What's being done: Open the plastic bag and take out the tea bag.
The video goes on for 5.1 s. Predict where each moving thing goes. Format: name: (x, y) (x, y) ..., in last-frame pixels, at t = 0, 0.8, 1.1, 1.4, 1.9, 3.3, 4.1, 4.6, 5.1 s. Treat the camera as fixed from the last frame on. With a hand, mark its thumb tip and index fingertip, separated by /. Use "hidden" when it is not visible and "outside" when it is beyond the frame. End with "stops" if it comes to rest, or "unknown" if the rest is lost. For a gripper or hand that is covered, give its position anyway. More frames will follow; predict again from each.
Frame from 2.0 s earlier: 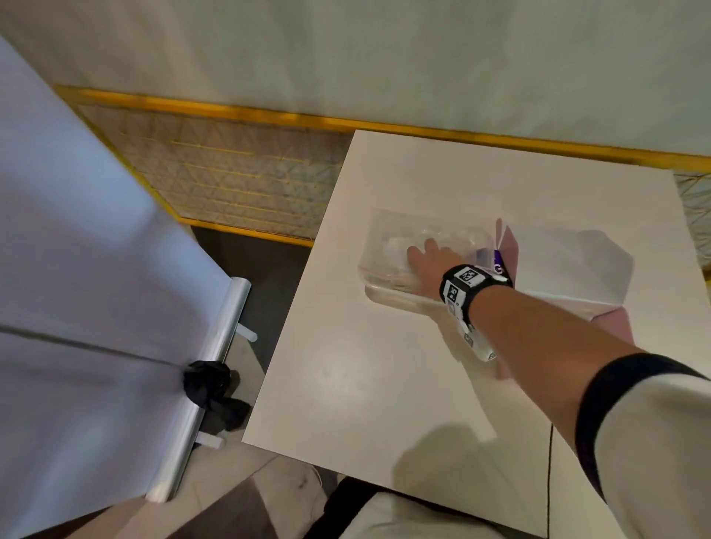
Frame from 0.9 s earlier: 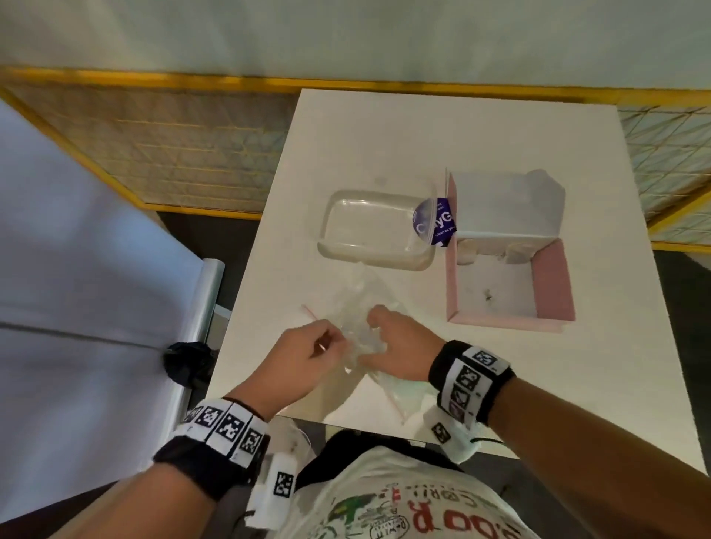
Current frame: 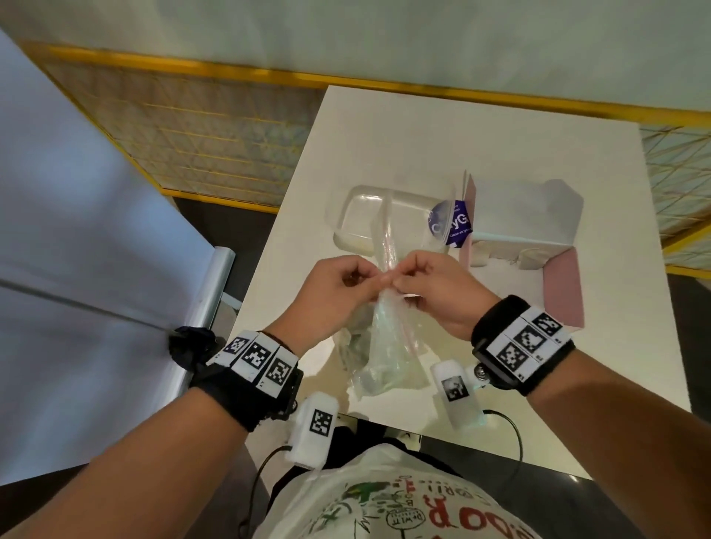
clear plastic zip bag: (383, 333) (382, 333) (380, 334) (380, 325) (378, 294) (367, 303) (364, 320) (363, 327) (358, 320)
left hand: (390, 278)/(381, 283) (387, 282)/(392, 277) (380, 277)/(381, 279) (361, 283)/(363, 289) (320, 279)/(318, 270) (299, 254)/(318, 256) (328, 282)/(340, 283) (310, 283)/(326, 295) (328, 298)/(327, 318)
right hand: (390, 280)/(395, 278) (388, 264)/(392, 269) (399, 261)/(393, 267) (423, 244)/(414, 245) (427, 265)/(417, 240) (402, 301)/(406, 287) (407, 307)/(417, 324) (393, 305)/(395, 316) (410, 299)/(397, 295)

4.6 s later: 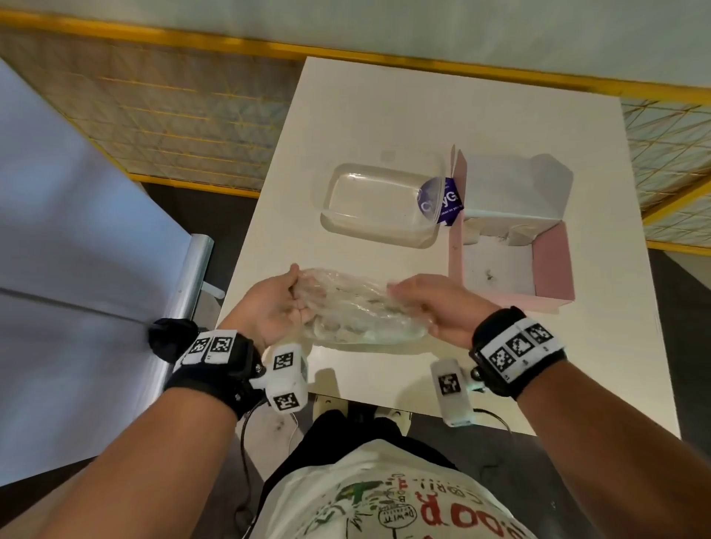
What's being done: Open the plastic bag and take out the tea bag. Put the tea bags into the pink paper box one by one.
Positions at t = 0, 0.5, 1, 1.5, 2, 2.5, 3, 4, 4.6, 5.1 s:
clear plastic zip bag: (358, 310) (352, 304) (360, 310) (362, 314) (351, 319) (360, 324) (377, 314) stops
bunch of white tea bags: hidden hidden hidden hidden hidden hidden (357, 285) (359, 228) (370, 220) (406, 221)
white tea bag: hidden hidden hidden hidden hidden hidden hidden (408, 218) (401, 239) (443, 237)
left hand: (300, 266)/(317, 278) (319, 281)/(319, 302) (325, 259)/(334, 268) (329, 286)/(333, 281) (335, 320)/(330, 275) (346, 281)/(351, 277) (359, 308)/(360, 257) (372, 238)/(392, 231) (404, 249)/(406, 232) (434, 232)/(433, 223)
right hand: (388, 286)/(390, 297) (403, 279)/(390, 276) (403, 290)/(396, 296) (410, 293)/(400, 292) (366, 323)/(361, 302) (369, 307)/(364, 298) (376, 271)/(375, 274) (413, 211)/(412, 206) (402, 233)/(397, 201) (446, 224)/(455, 218)

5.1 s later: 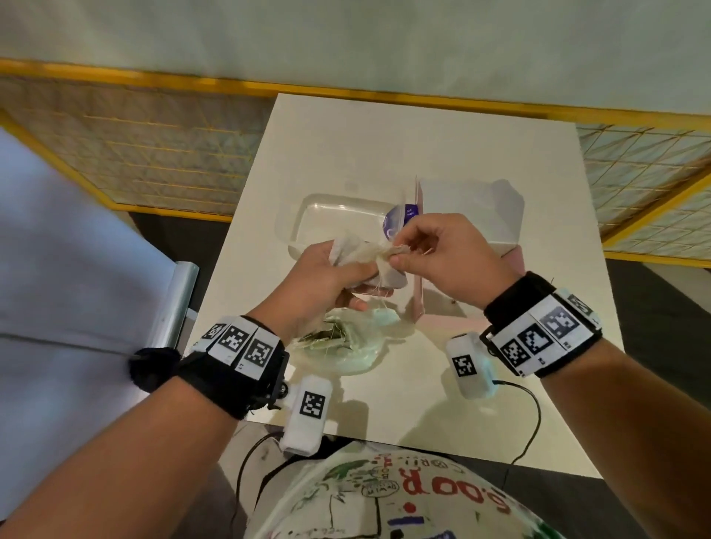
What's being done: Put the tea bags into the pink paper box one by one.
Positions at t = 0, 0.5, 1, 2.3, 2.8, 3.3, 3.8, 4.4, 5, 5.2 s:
bunch of white tea bags: (351, 256) (360, 262) (345, 262) (304, 271) (295, 273) (267, 261) (257, 244) (319, 270) (318, 268) (314, 265)
white tea bag: (388, 270) (409, 259) (465, 259) hidden (412, 265) (412, 265) (412, 265) hidden hidden hidden
white tea bag: hidden hidden hidden hidden hidden hidden (309, 288) (346, 273) (359, 272) (363, 275)
left hand: (377, 266)/(379, 256) (383, 272)/(386, 265) (354, 268)/(362, 267) (329, 271)/(334, 274) (302, 257)/(315, 267) (277, 245)/(283, 254) (268, 222)/(269, 235) (357, 289)/(350, 275) (349, 270)/(350, 268) (352, 269)/(348, 267)
right hand: (389, 258)/(397, 252) (417, 251)/(422, 245) (468, 253)/(469, 249) (333, 270)/(337, 266) (342, 319)/(343, 312) (324, 325)/(325, 318) (322, 287)/(322, 256) (352, 258)/(352, 250) (366, 253)/(360, 247) (366, 260)/(361, 250)

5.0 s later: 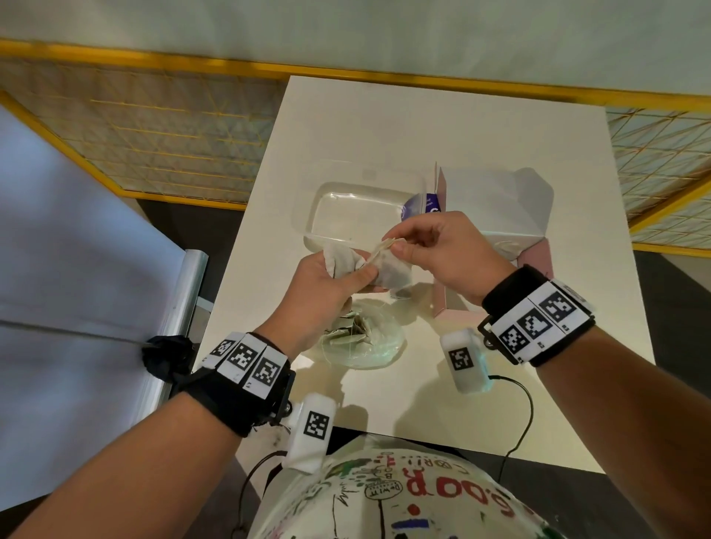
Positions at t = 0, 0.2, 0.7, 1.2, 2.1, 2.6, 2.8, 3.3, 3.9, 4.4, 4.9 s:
bunch of white tea bags: (341, 262) (338, 259) (338, 273) (345, 284) (315, 300) (326, 292) (326, 283) (327, 275) (386, 271) (384, 271) (366, 278)
white tea bag: (390, 269) (393, 272) (480, 240) (455, 266) stops
white tea bag: hidden hidden hidden hidden hidden (361, 319) (354, 311) (370, 272) (425, 287) (481, 282) (475, 288)
left hand: (374, 265)/(375, 262) (378, 264)/(373, 262) (353, 253)/(361, 272) (346, 258)/(364, 278) (346, 308)/(334, 321) (347, 317)/(326, 318) (340, 312)/(343, 305) (333, 276)/(350, 258) (413, 288)/(412, 274) (379, 275)/(394, 276) (360, 284)/(370, 281)
right hand: (392, 247)/(385, 241) (392, 254)/(387, 244) (477, 226)/(477, 219) (467, 273)/(459, 275) (394, 280)/(392, 276) (365, 308)/(360, 311) (355, 310)/(348, 309) (381, 276)/(376, 249) (422, 268)/(426, 265) (481, 268)/(482, 268) (482, 268)/(480, 271)

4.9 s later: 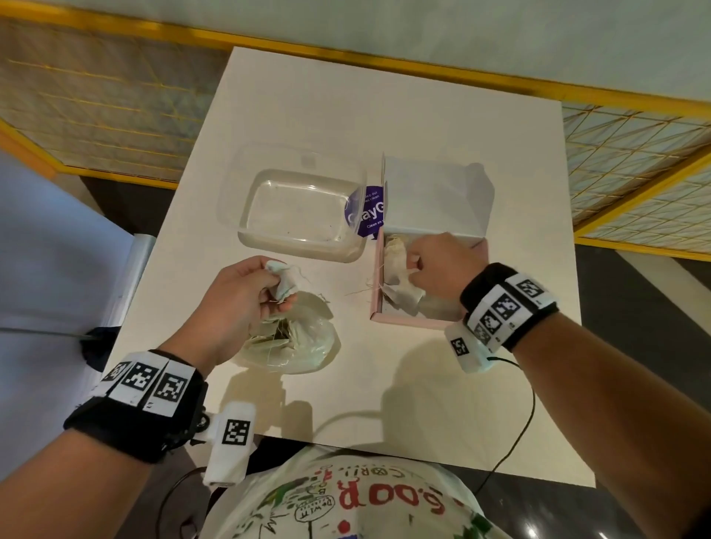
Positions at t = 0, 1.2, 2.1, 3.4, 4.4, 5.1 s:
bunch of white tea bags: (283, 280) (300, 289) (323, 285) hidden hidden hidden
white tea bag: (404, 291) (401, 287) (391, 283) (391, 283) (391, 283) hidden
bunch of white tea bags: hidden hidden hidden (268, 331) (227, 304) (219, 238)
left hand: (277, 286)/(287, 284) (288, 295)/(295, 298) (313, 285)/(322, 285) (252, 331)/(266, 317) (240, 348)/(248, 282) (218, 259)/(244, 245)
right hand: (415, 270)/(412, 273) (416, 285)/(419, 278) (394, 254)/(398, 251) (349, 282)/(346, 278) (229, 311)/(230, 306) (253, 300)/(244, 259)

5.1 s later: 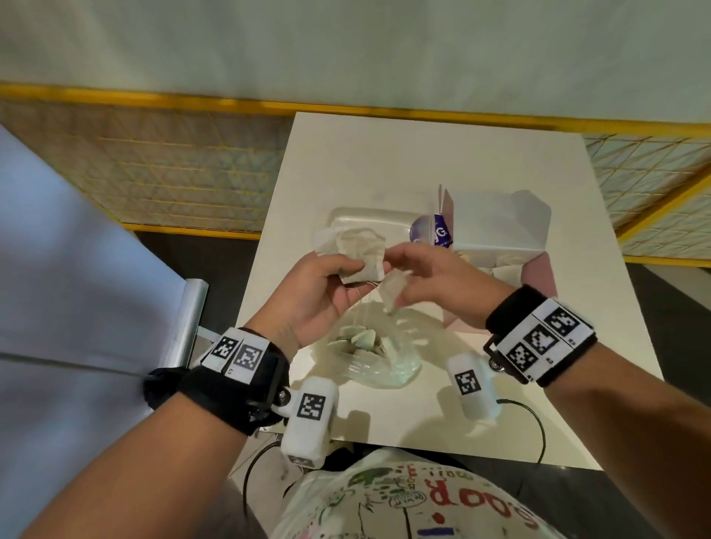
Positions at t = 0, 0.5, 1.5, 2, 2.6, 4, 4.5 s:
bunch of white tea bags: (358, 253) (351, 259) (354, 272) (356, 265) (355, 267) (399, 298) (405, 301)
white tea bag: (393, 288) (415, 260) (383, 249) (395, 274) (422, 238) (507, 297) (511, 302)
left hand: (356, 271)/(379, 258) (368, 270)/(365, 253) (349, 246)/(374, 248) (370, 253)/(381, 245) (364, 253)/(370, 248) (419, 295)/(415, 287) (418, 297)/(419, 292)
right hand: (391, 301)/(376, 270) (414, 278)/(400, 265) (398, 241)/(399, 241) (394, 262)/(386, 233) (435, 232)/(435, 231) (518, 289)/(510, 282) (527, 284)/(520, 283)

